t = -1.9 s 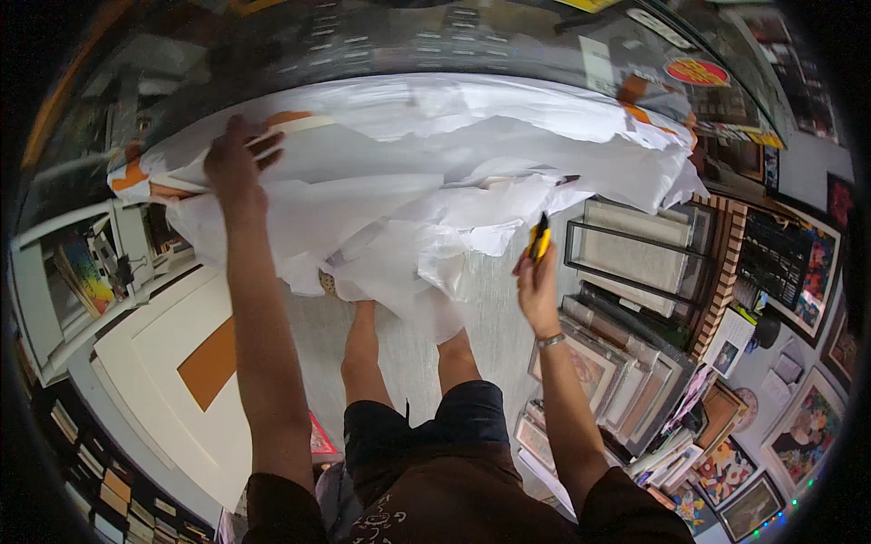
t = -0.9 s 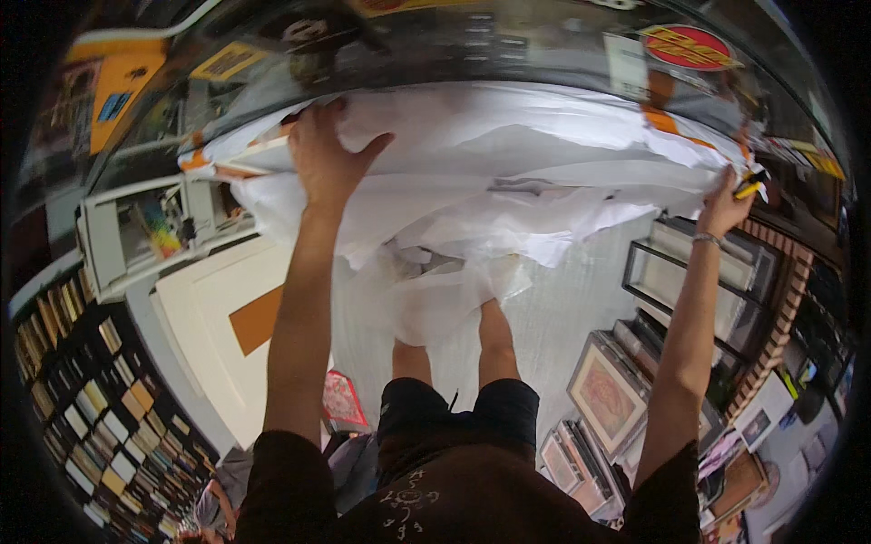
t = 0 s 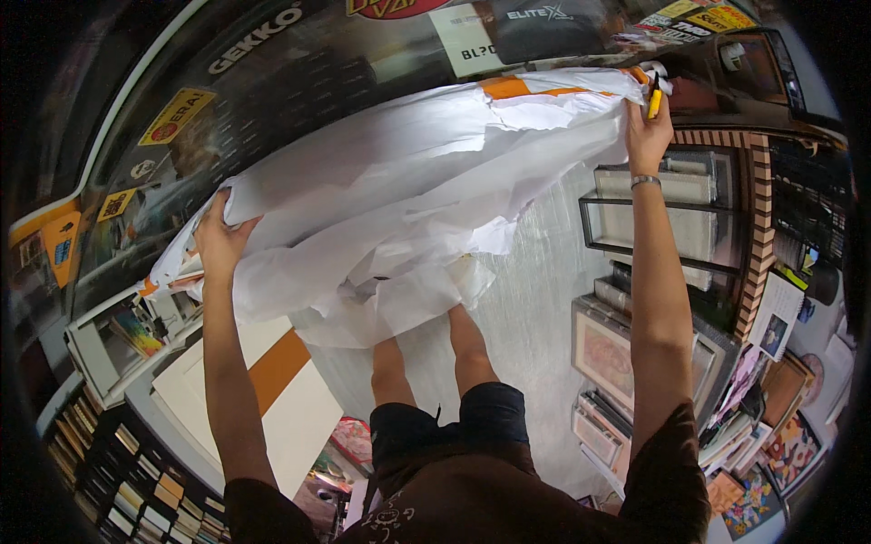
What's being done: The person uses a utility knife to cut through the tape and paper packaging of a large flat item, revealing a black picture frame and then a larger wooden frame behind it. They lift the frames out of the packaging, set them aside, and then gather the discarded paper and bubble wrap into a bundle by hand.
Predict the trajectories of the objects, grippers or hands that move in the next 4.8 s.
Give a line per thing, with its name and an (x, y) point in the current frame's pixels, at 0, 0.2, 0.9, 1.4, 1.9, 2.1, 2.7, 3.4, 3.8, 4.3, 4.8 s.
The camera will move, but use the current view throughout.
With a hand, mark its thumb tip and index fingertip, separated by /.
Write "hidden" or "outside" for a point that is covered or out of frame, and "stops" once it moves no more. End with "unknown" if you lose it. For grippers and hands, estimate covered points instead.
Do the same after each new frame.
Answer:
yellow utility knife: (655, 99) (659, 98) (672, 93) (672, 90) (650, 85) (639, 86) (672, 134) (464, 216) (403, 150) (451, 129) (472, 127)
white wrapping paper with orange tape: (408, 204) (406, 198) (415, 192) (413, 192) (416, 192) (417, 195) (399, 216) (318, 257) (283, 287) (250, 307) (247, 299)
left hand: (255, 216)/(228, 189) (257, 214)/(230, 187) (255, 219)/(231, 191) (252, 227)/(231, 195) (251, 227)/(229, 201) (251, 230)/(226, 206) (244, 229)/(226, 212) (258, 202)/(248, 185) (238, 229)/(231, 228) (173, 270)/(168, 271) (156, 256)/(155, 255)
right hand: (631, 97)/(650, 85) (636, 95)/(645, 84) (646, 87)/(646, 85) (647, 90)/(644, 88) (634, 97)/(629, 89) (638, 99)/(623, 92) (660, 125)/(653, 129) (440, 218)/(448, 199) (400, 168)/(405, 133) (436, 145)/(443, 118) (450, 141)/(465, 117)

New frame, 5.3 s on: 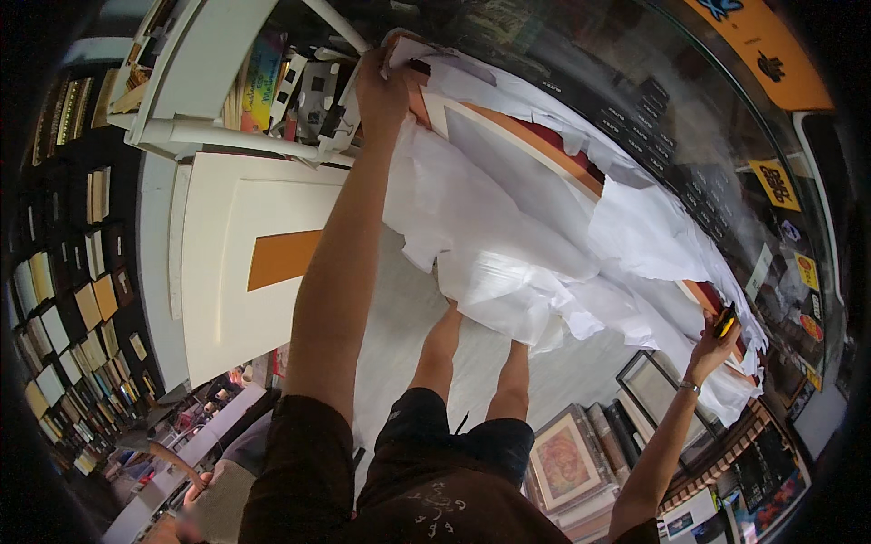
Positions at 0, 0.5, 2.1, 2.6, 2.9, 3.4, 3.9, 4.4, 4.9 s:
yellow utility knife: (725, 322) (730, 325) (721, 326) (635, 374) (576, 432) hidden hidden hidden hidden
white wrapping paper with orange tape: (538, 238) (533, 231) (551, 268) (551, 275) (544, 261) stops
left hand: (404, 65)/(391, 46) (418, 58)/(413, 64) (559, 205)/(564, 164) (579, 154)/(578, 118) (570, 155)/(582, 109) (573, 429)/(580, 407) (580, 469)/(581, 451) outside (420, 417)/(426, 415)
right hand: (710, 312)/(724, 313) (713, 311)/(726, 315) (704, 318)/(720, 316) (623, 384)/(628, 379) (565, 443)/(571, 432) (560, 507)/(562, 491) (566, 481)/(572, 459) (524, 500)/(534, 477) (518, 486)/(525, 466)

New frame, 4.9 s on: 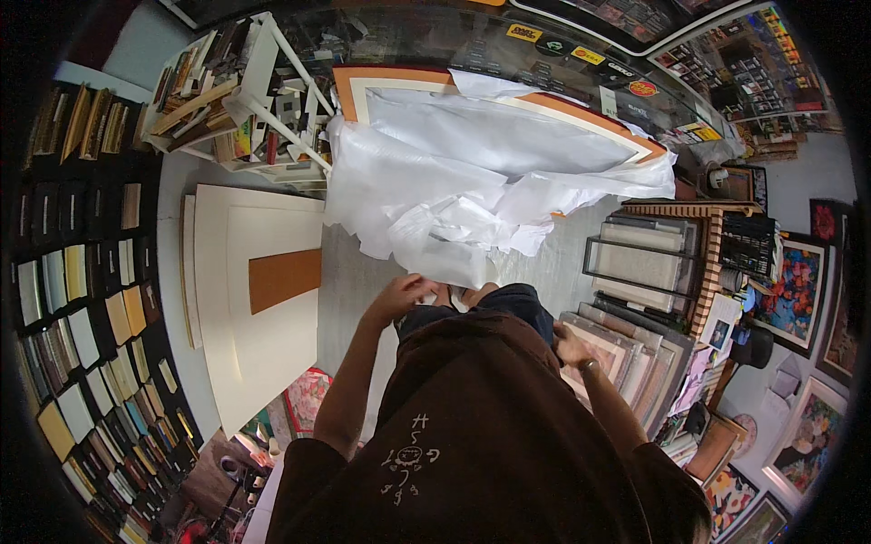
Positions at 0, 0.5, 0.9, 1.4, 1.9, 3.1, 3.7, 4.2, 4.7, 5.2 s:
large red and orange wooden frame: (490, 143) (490, 143) (490, 143) (490, 143) (490, 143) (494, 157) (477, 176) (478, 222) (461, 268) (452, 315)
white wrapping paper with orange tape: (463, 197) (463, 197) (463, 197) (463, 197) (463, 197) (463, 197) (468, 173) (465, 185) (440, 228) (418, 276)
left hand: (430, 286)/(434, 291) (380, 352)/(384, 357) (393, 316)/(398, 318) (384, 289)/(387, 294) (363, 234)/(361, 235) (343, 94)/(323, 92) (321, 132)/(314, 128) (305, 213)/(296, 207) (265, 341)/(255, 337) (242, 472)/(231, 465)
right hand: (546, 342)/(540, 324) (551, 326)/(544, 315) (552, 326)/(544, 331) (595, 272)/(591, 275) (638, 170)/(638, 170) (658, 180)/(655, 179) (663, 202)/(659, 199) (661, 194)/(660, 189) (651, 166)/(646, 153) (678, 122)/(669, 107)

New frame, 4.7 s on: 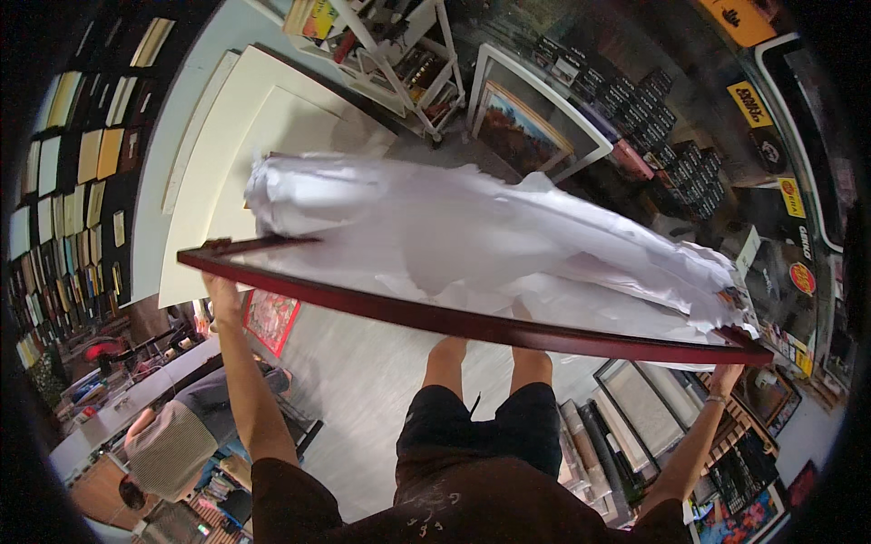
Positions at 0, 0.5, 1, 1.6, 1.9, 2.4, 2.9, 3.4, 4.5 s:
large red and orange wooden frame: (476, 313) (427, 365) (221, 373) (386, 384) (442, 342) (532, 345) (640, 388) (725, 404) (672, 320)
white wrapping paper with orange tape: (490, 245) (427, 286) (410, 285) stops
left hand: (221, 252)/(218, 239) (140, 356)/(136, 341) unknown
right hand: (737, 348)/(741, 329) (803, 345)/(806, 319) unknown

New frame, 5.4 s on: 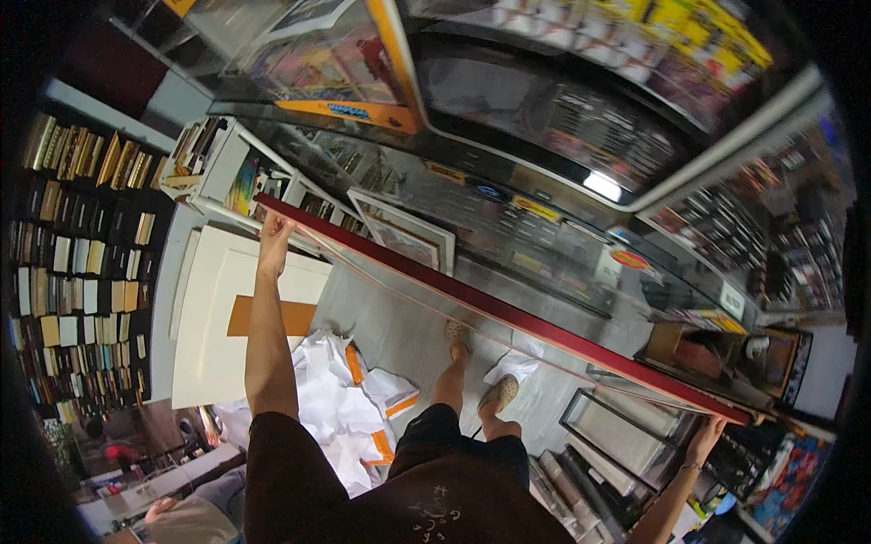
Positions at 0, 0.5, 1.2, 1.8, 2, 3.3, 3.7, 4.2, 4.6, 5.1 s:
large red and orange wooden frame: (490, 316) (450, 251) (436, 237) (443, 239) (449, 243) (419, 334) stops
white wrapping paper with orange tape: (340, 401) (340, 401) (340, 401) (340, 401) (340, 401) (340, 401) (340, 401) (335, 418) (341, 418) (353, 426)
small white paper scrap: (513, 366) (513, 366) (513, 366) (513, 366) (513, 366) (513, 366) (513, 366) (513, 366) (449, 366) (361, 360)
left hand: (294, 216)/(290, 216) (315, 193)/(312, 189) (332, 184)/(329, 176) (334, 183)/(330, 176) (333, 183)/(328, 178) (414, 475)/(411, 474) (395, 454)/(374, 458) (386, 415)/(362, 411) (402, 399)/(397, 393) (396, 403)/(395, 397)
right hand: (720, 415)/(724, 405) (691, 369)/(686, 369) (674, 354)/(675, 354) (671, 338)/(672, 336) (674, 336)/(674, 333) (542, 416)/(548, 413) (525, 382)/(534, 368) (516, 372)/(520, 356) (465, 353)/(454, 341) (394, 357)/(381, 355)

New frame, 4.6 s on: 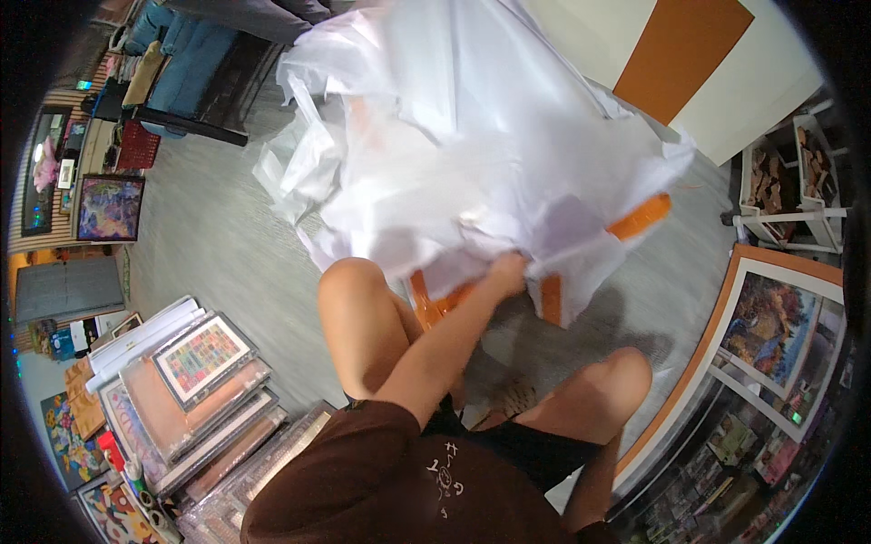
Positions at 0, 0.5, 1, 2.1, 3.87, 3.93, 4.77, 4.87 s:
white wrapping paper with orange tape: (470, 156) (462, 186) (470, 182) (437, 242) (429, 224) (430, 221) (521, 251) (524, 255)
small white paper scrap: (615, 386) (657, 237) (642, 237) hidden hidden hidden hidden hidden
left hand: (518, 280)/(526, 267) (542, 295)/(547, 284) (353, 259)/(371, 247) (529, 269)/(516, 256) (371, 261)/(371, 253) (379, 255)/(380, 245) (488, 293)/(502, 263) (483, 255)/(515, 247)
right hand: (595, 381)/(614, 363) (611, 275)/(614, 249) (599, 205)/(594, 167) (572, 234)/(568, 205) (490, 277)/(515, 232) (486, 277)/(509, 233) (623, 229)/(630, 240) (607, 230)/(604, 237)

